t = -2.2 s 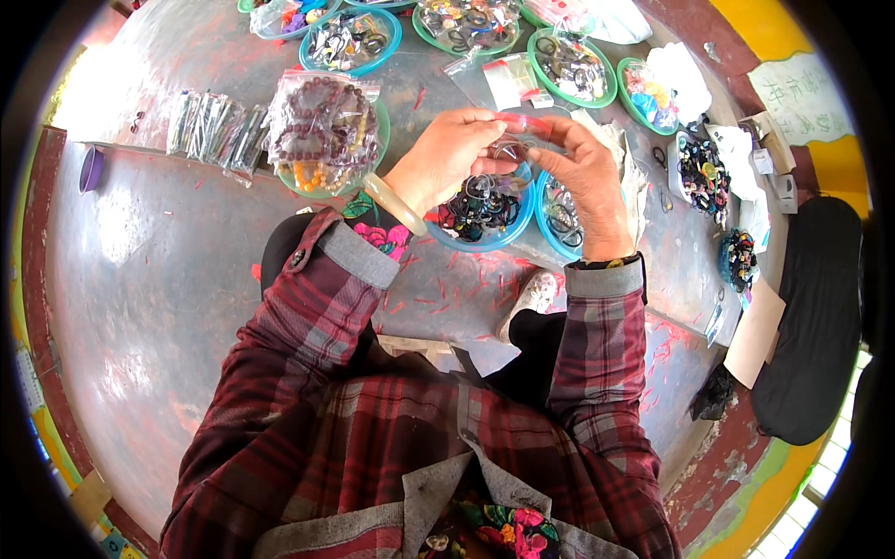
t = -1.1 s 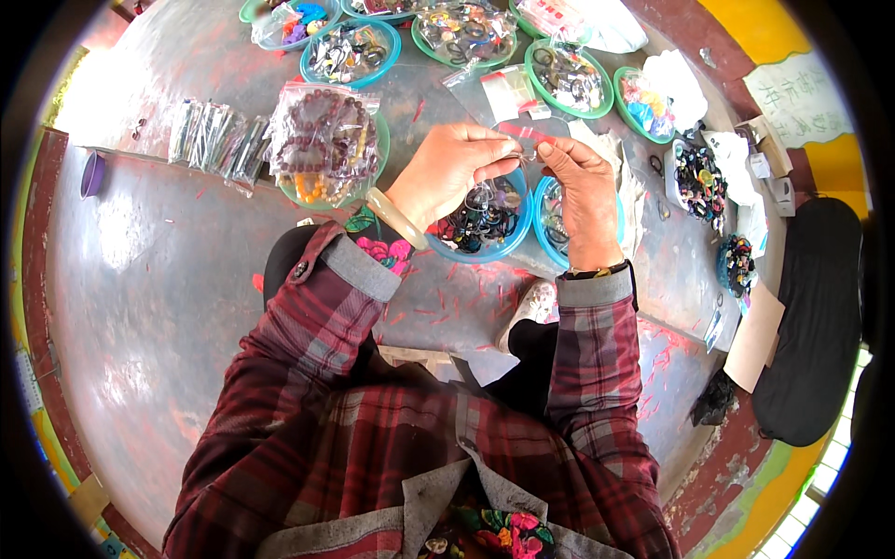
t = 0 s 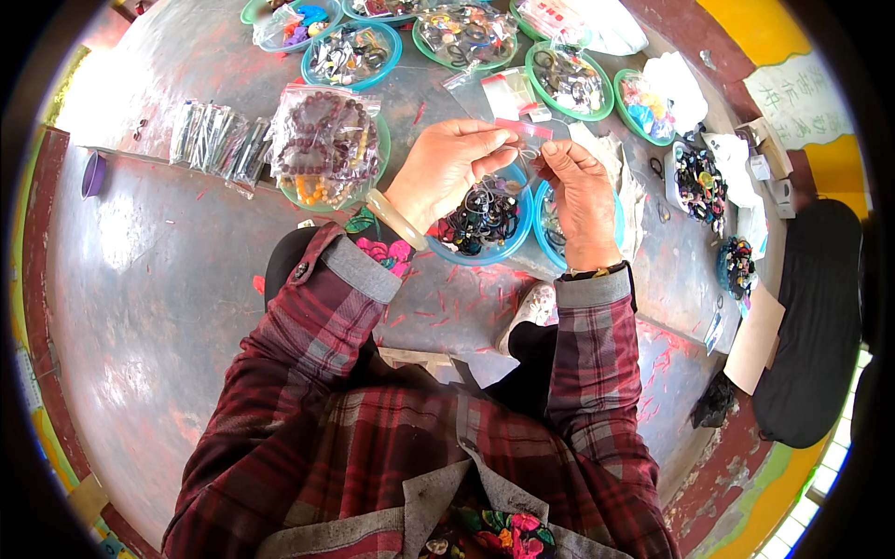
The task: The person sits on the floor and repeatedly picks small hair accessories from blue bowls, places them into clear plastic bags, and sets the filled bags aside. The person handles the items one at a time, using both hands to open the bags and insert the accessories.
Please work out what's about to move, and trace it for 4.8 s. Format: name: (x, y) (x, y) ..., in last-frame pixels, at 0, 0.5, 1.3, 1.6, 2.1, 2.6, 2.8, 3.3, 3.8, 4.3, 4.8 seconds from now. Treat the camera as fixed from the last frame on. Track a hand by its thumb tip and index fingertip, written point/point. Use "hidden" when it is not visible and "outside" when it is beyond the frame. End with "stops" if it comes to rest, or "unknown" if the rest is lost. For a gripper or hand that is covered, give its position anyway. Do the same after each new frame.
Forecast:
small clear plastic bag with hair ties: (515, 162) (500, 168) (505, 179) (507, 180) (505, 181) (510, 179) (509, 179) (510, 173) (509, 174) (489, 182) (484, 172)
thin red adhesive backing strip: (524, 129) (525, 134) hidden hidden hidden hidden (519, 155) (517, 150) (520, 155) (555, 153) (603, 192)
left hand: (497, 130)/(511, 132) (502, 137)/(514, 138) (503, 163)/(509, 158) (502, 164)/(511, 159) (498, 167)/(510, 163) (510, 164)/(511, 161) (511, 160)/(511, 162) (505, 153)/(509, 149) (508, 157)/(510, 154) (497, 139)/(507, 145) (488, 132)/(499, 137)
right hand: (551, 145)/(544, 151) (549, 144)/(550, 138) (520, 164)/(522, 159) (519, 161)/(523, 158) (518, 167)/(521, 161) (527, 159)/(528, 157) (528, 158)/(529, 155) (528, 158)/(533, 151) (530, 160)/(535, 157) (578, 151)/(578, 146) (622, 193)/(620, 193)

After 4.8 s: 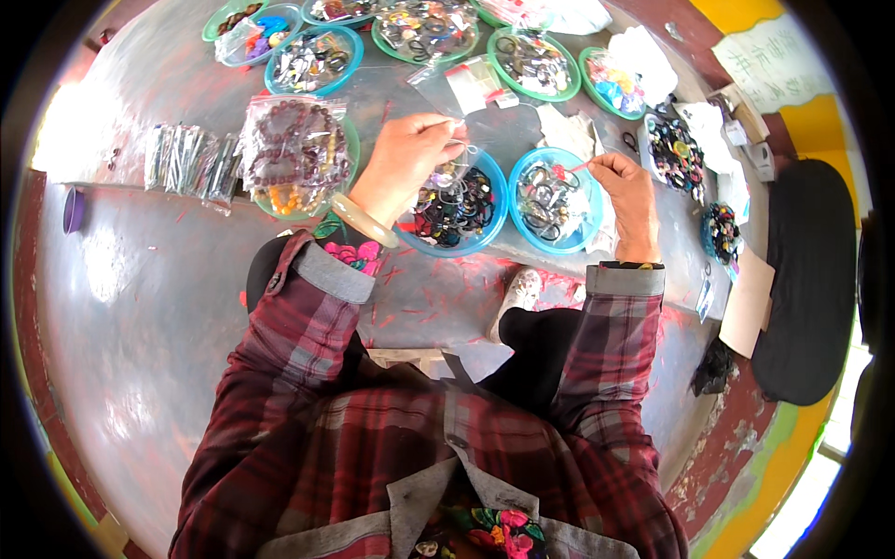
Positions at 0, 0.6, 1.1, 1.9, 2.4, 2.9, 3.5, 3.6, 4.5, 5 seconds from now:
small clear plastic bag with hair ties: (450, 162) (451, 175) (453, 177) (455, 182) (481, 186) (486, 177) stops
right hand: (594, 168)/(592, 168) (612, 322)/(613, 321) (598, 357)/(603, 343) (632, 348)/(638, 333) (590, 210)/(587, 194) (519, 148)/(518, 146) (524, 159)/(522, 155) stops

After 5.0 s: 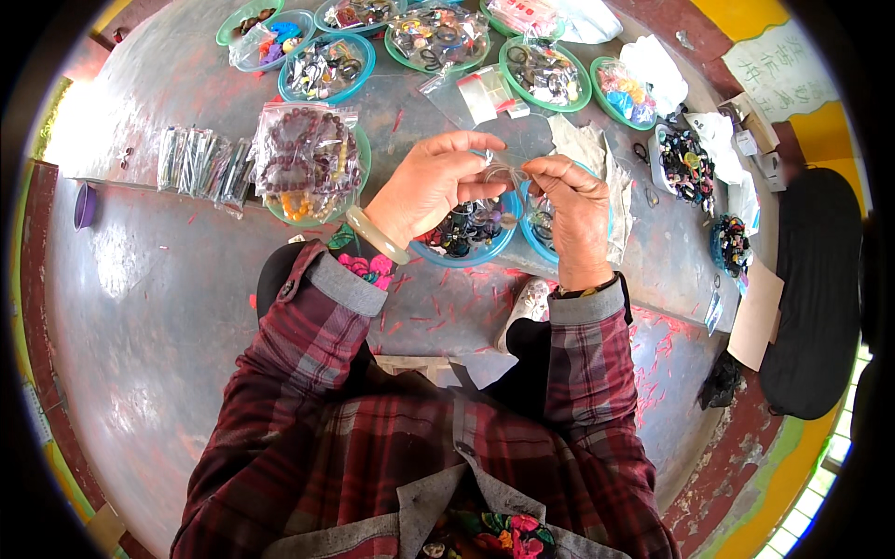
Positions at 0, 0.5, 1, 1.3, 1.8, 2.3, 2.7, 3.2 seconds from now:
left hand: (486, 152)/(503, 150) (489, 152)/(503, 159) (486, 146)/(501, 159) (491, 146)/(501, 156) (494, 150)/(503, 161) (506, 166)/(511, 171) (500, 159)/(507, 167) (490, 151)/(502, 160)
right hand: (537, 173)/(528, 168) (532, 178)/(522, 169) (541, 173)/(528, 163) (535, 160)/(526, 156) (530, 165)/(523, 163) (524, 168)/(517, 168) (532, 165)/(523, 164) (542, 170)/(539, 147)

